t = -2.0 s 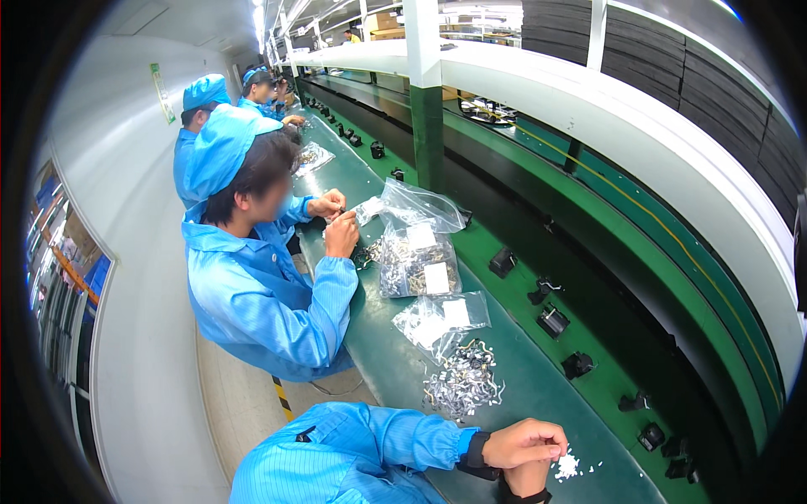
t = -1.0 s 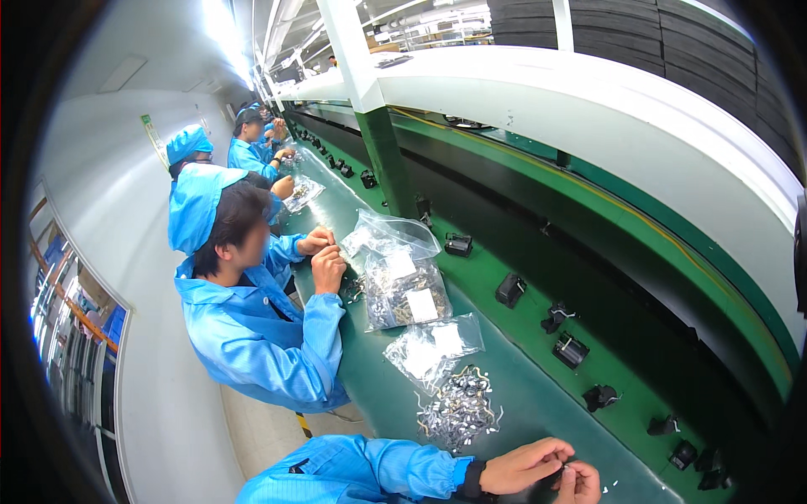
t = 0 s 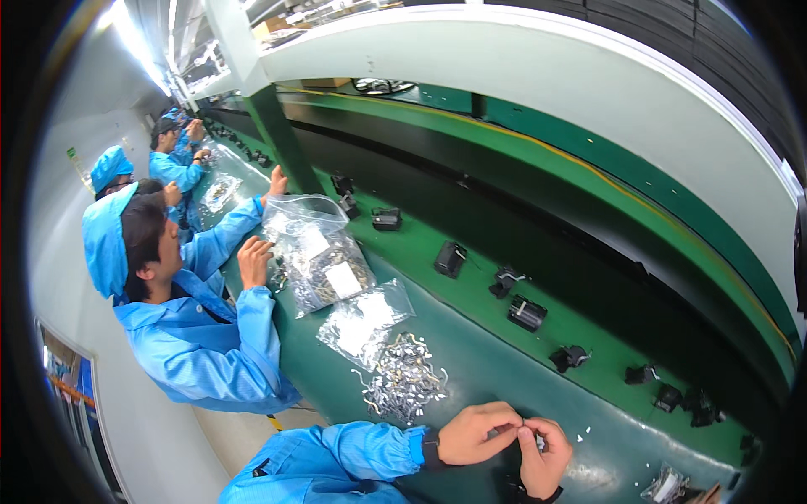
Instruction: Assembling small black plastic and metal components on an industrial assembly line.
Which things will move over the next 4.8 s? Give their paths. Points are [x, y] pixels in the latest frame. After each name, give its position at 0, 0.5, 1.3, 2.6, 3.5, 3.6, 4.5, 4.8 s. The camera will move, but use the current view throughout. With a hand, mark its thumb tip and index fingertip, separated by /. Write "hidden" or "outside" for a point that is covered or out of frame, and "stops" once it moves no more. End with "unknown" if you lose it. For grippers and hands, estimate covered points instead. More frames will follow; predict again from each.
bent metal lever: hidden hidden hidden [502, 417] [518, 422] [517, 423] [520, 428] hidden
left hand: [515, 433]/[519, 426] [511, 434]/[516, 428] [502, 419]/[500, 420] [497, 414]/[495, 415] [510, 416]/[512, 419] stops
right hand: [521, 433]/[527, 424] [523, 429]/[526, 423] [515, 424]/[516, 419] [528, 416]/[530, 411] [536, 417]/[541, 411] [530, 419]/[536, 412] [525, 425]/[528, 415] [519, 425]/[521, 415]

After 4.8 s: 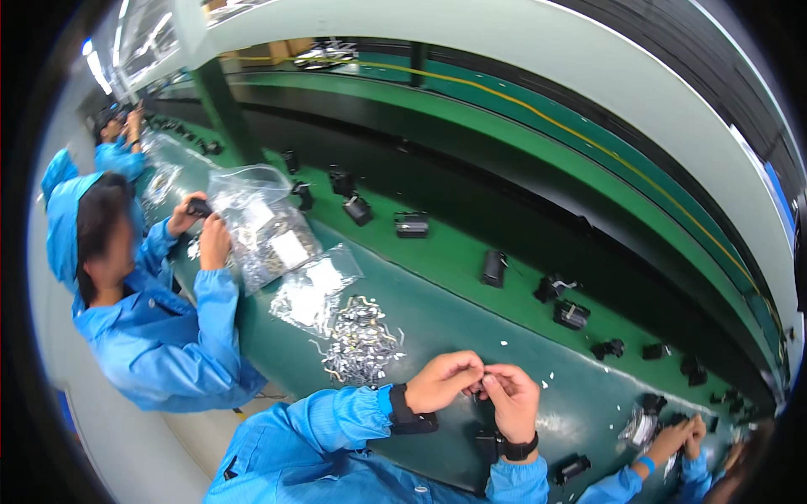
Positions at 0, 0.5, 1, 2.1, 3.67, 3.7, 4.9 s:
black plastic housing: [494, 267] [494, 267] [494, 267] [513, 284] hidden hidden hidden
black plastic housing: [411, 226] [411, 226] [411, 226] [411, 226] [507, 324] [505, 326] [557, 437]
left hand: [478, 372]/[482, 378] [488, 374]/[488, 381] [506, 384]/[505, 387] [508, 389]/[503, 396] [508, 402]/[512, 398] [501, 402]/[506, 397] [492, 401]/[491, 407]
right hand: [485, 379]/[485, 368] [556, 331]/[583, 307] [584, 318]/[606, 312] [522, 295]/[541, 263] [520, 339]/[525, 308] [517, 348]/[522, 317] [548, 465]/[549, 429]

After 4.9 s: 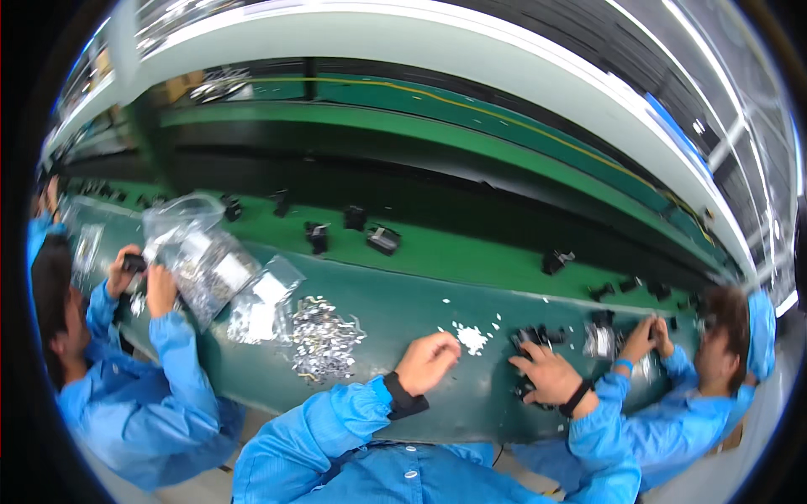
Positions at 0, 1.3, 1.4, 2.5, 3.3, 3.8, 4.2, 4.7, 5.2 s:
black plastic housing: [383, 238] [456, 266] [497, 290] [504, 358] [504, 358] [496, 361] [482, 357] [460, 329] [461, 323]
black plastic housing: [526, 362] [536, 375] stops
bent metal lever: hidden hidden hidden [462, 374] hidden hidden hidden [498, 296] [494, 294]
left hand: [457, 350]/[458, 356] [456, 335]/[460, 341] [453, 337]/[456, 343] [461, 365]/[462, 372] [467, 361]/[472, 374] [471, 362]/[475, 370] [474, 371]/[468, 343] [468, 356]/[430, 298] [468, 346]/[428, 291]
right hand: [529, 393]/[516, 361] [463, 280]/[459, 246] [503, 306]/[501, 271] [469, 385]/[468, 370] [530, 349]/[530, 346] [512, 357]/[521, 328] [496, 357]/[520, 327] [469, 338]/[502, 303] [471, 329]/[497, 302]

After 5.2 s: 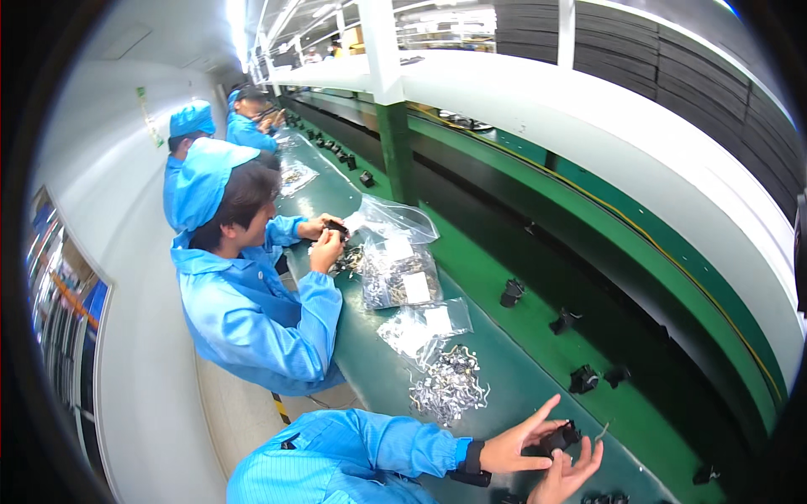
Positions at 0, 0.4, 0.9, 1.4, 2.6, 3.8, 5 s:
black plastic housing: [559, 440] [552, 437] [553, 432] [557, 425] [539, 441] [542, 448] [545, 437]
bent metal lever: [603, 431] [610, 428] [607, 431] [605, 428] [533, 467] stops
left hand: [549, 462]/[554, 397] [543, 452]/[565, 417] [548, 445]/[559, 407] [554, 444]/[561, 396] [534, 426]/[553, 412] [544, 441]/[561, 425] [546, 429]/[561, 416]
right hand: [562, 450]/[600, 440] [566, 449]/[606, 440] [560, 449]/[603, 441] [553, 447]/[602, 437] [542, 472]/[557, 453] [545, 464]/[559, 443] [541, 465]/[554, 450]

